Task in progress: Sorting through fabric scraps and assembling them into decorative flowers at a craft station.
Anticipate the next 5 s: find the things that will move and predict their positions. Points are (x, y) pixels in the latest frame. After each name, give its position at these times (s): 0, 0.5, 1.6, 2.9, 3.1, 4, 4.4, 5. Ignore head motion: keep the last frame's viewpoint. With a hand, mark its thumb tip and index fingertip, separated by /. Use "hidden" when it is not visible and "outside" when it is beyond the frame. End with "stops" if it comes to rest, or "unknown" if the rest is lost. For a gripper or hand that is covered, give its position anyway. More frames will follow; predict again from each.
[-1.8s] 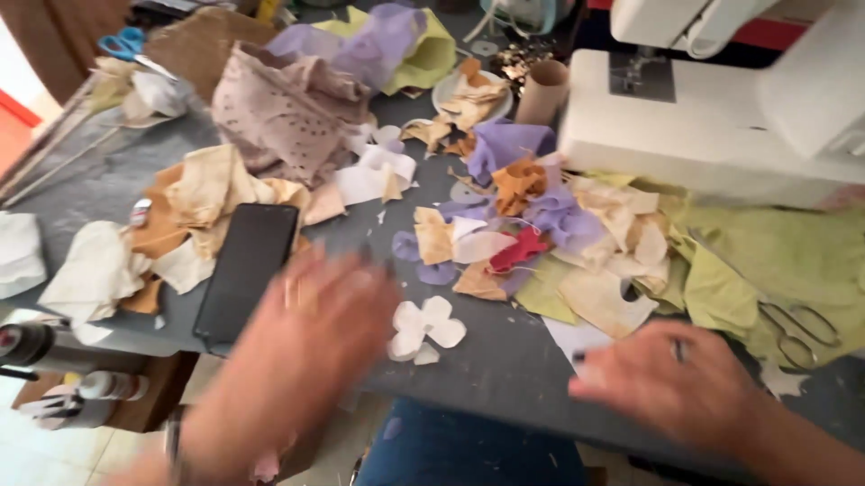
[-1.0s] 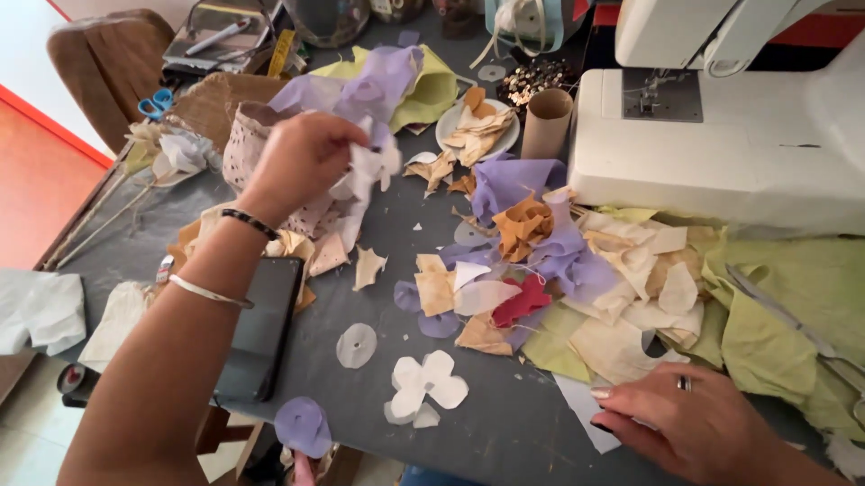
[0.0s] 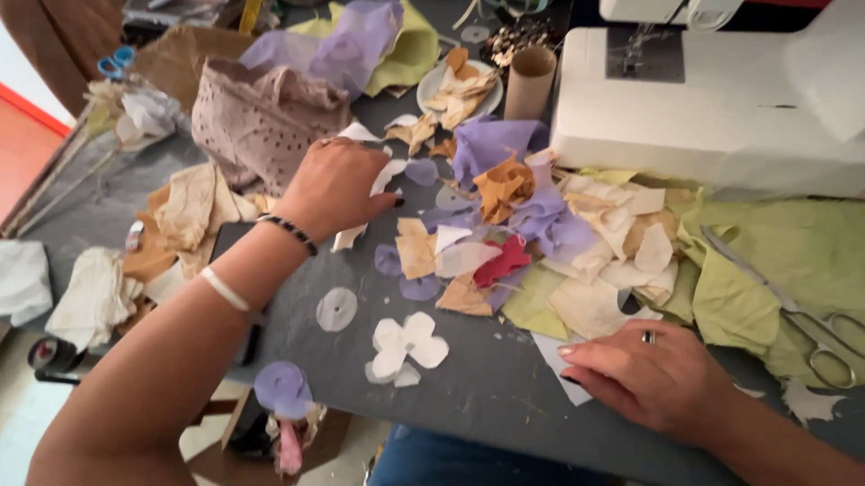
pink eyelet cloth: (264, 121) (264, 121) (264, 121) (276, 59) (306, 74) (321, 7) (469, 57) (450, 70)
large orange fabric scrap: hidden hidden hidden (345, 40) (376, 46) (413, 177) (413, 177) hidden
ragged white fabric strip: (378, 162) (340, 180) stops
white fabric with cut holes: hidden hidden hidden outside outside (421, 226) (421, 226) (421, 208)
left hand: (395, 190)/(377, 174) (323, 127)/(331, 126) (383, 302)/(372, 284) outside outside outside (433, 17)/(461, 0) (420, 193)/(424, 194)

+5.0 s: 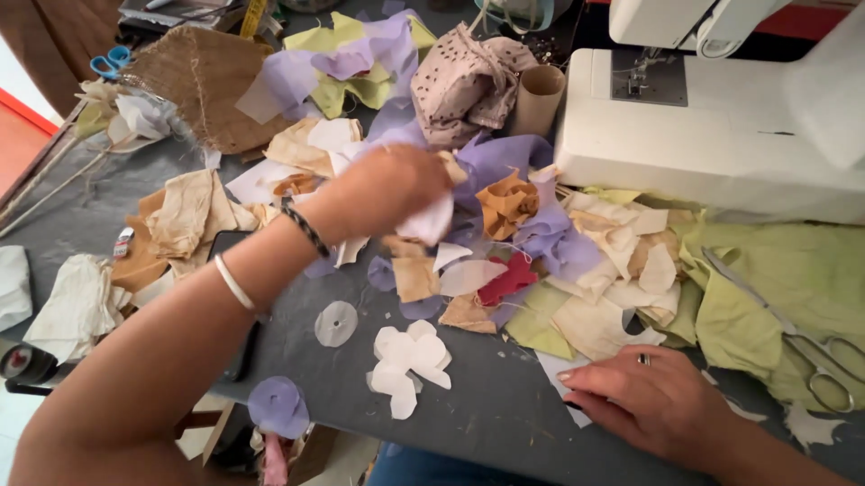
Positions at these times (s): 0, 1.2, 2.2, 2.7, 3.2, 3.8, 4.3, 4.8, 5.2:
large orange fabric scrap: hidden (429, 144) (417, 131) (409, 122) (462, 115) (386, 146) (450, 58) (652, 90) (717, 249)
white fabric with cut holes: (427, 219) (476, 169) (433, 183) (405, 191) stops
left hand: (427, 203)/(430, 205) (431, 201)/(472, 201) unknown
right hand: (573, 399)/(570, 376) (577, 401)/(574, 379) (567, 396)/(564, 377) (552, 289)/(552, 238) (461, 148)/(534, 79) (417, 162)/(408, 52) (504, 38)/(506, 81) (776, 126)/(715, 116) (763, 244)/(723, 233)

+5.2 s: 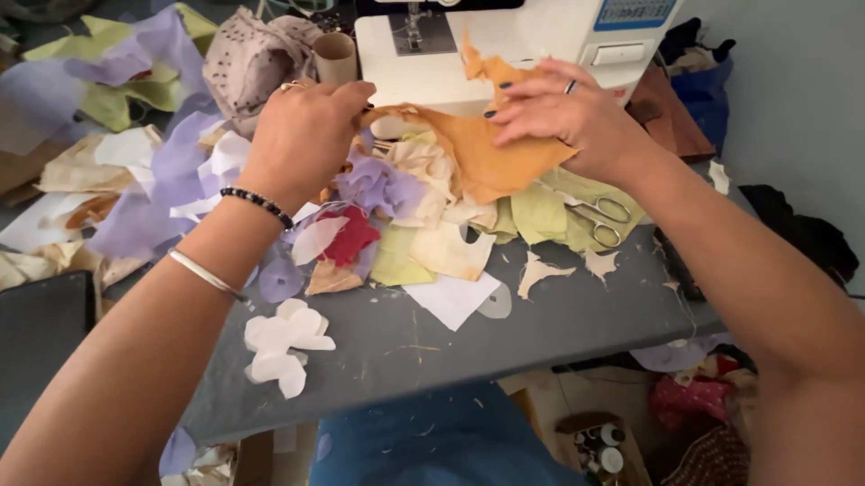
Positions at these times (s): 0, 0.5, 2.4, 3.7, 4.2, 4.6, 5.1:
large orange fabric scrap: (497, 151) (518, 159) (525, 126) stops
sheer lavender fabric: (149, 121) (149, 121) (149, 121) (84, 204) (105, 188) (138, 123) (134, 129)
ragged white fabric strip: (124, 153) (124, 153) (124, 153) (124, 153) (124, 153) (124, 153) (154, 158)
left hand: (348, 115)/(358, 104) (405, 203)/(405, 203) outside (137, 275)/(110, 268) (94, 246)/(81, 257) (147, 298)/(141, 296) (179, 197)/(169, 155)
right hand: (525, 139)/(495, 137) (600, 142)/(538, 166) (298, 321)/(275, 341) (175, 238)/(124, 203) (164, 209)/(129, 173) (198, 104)/(186, 101) (201, 107)/(168, 101)

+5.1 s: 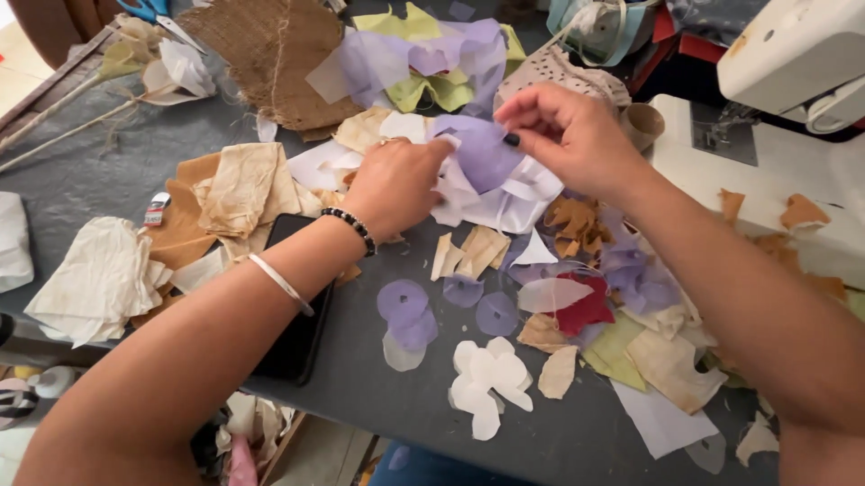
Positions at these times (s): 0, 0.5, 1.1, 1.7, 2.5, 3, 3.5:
sheer lavender fabric: (476, 142) (494, 119) (523, 122) (504, 109) (497, 112) (476, 108) (478, 123)
small lime green fabric: (426, 70) (426, 70) (426, 70) (426, 70) (426, 70) (426, 70) (402, 31)
ragged white fabric strip: (426, 151) (436, 170) (438, 170) (431, 190) (424, 210) (447, 240) (447, 240)
tea-stained beige fabric piece: (362, 130) (362, 130) (362, 130) (373, 127) (389, 147) (396, 199) (398, 197)
left hand: (432, 195)/(444, 156) (405, 174)/(402, 165) (376, 117)/(387, 105) (393, 214)/(409, 214) (380, 152)/(392, 138) (406, 165)/(431, 131) (465, 110)/(456, 81)
right hand: (522, 138)/(500, 123) (517, 156)/(506, 166) (528, 174)/(517, 174) (485, 192)/(482, 193) (518, 171)/(511, 140) (502, 224)/(482, 215) (484, 87)/(470, 48)

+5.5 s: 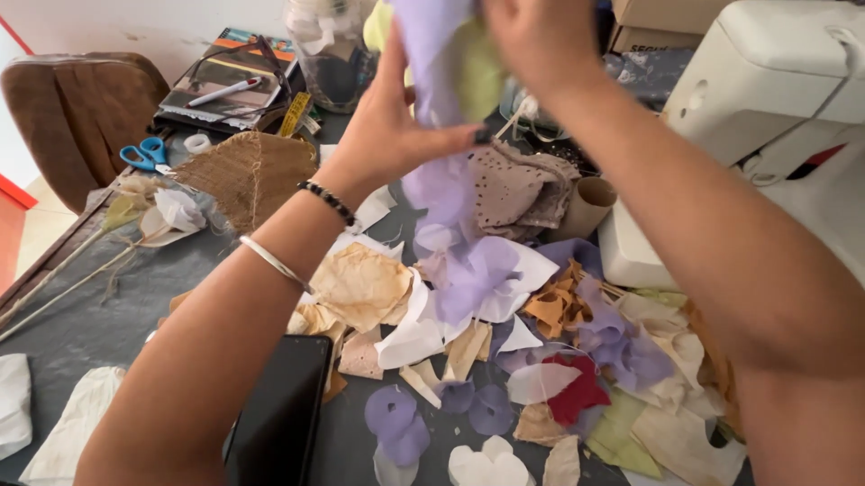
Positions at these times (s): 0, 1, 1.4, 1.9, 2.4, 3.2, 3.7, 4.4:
sheer lavender fabric: (439, 108) (294, 116) (317, 91) (470, 229) (426, 237) stops
small lime green fabric: (466, 65) (288, 111) (342, 105) (445, 183) (431, 200) stops
sheer white petal: hidden hidden (426, 133) (580, 245) (565, 367) (449, 435) stops
left hand: (475, 133)/(411, 29) (263, 148)/(259, 118) (305, 128)/(306, 79) (452, 244)/(466, 203) outside outside outside outside
right hand: outside/(481, 21) (408, 164)/(403, 170) (446, 129)/(437, 136) (596, 235)/(588, 229) (599, 358)/(582, 355) (478, 423)/(453, 411) outside outside

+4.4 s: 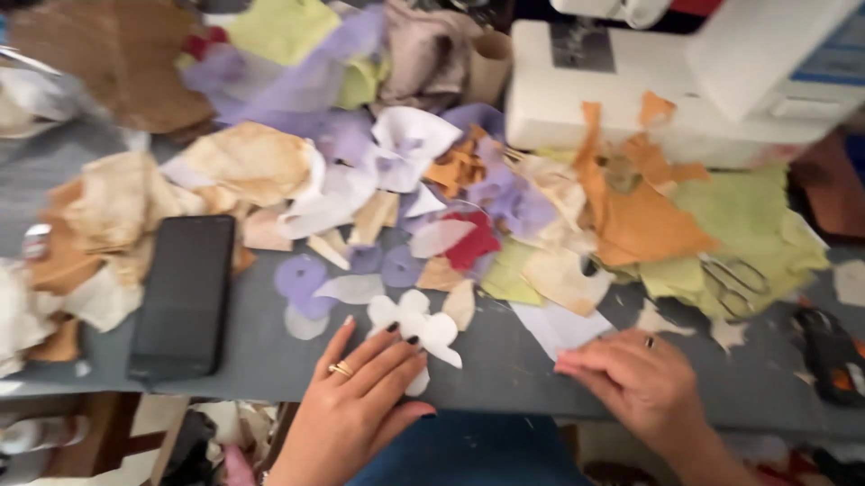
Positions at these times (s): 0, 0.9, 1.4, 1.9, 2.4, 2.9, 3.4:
cream fabric with round cutout: (565, 278) (565, 278) (565, 278) (565, 278) (596, 237) (572, 288) (572, 288)
right hand: (565, 368)/(565, 357) (558, 365)/(562, 356) (556, 367)/(563, 357) (596, 307)/(583, 298) (618, 217)/(606, 210) (726, 345)/(679, 269) (537, 413)/(535, 386)

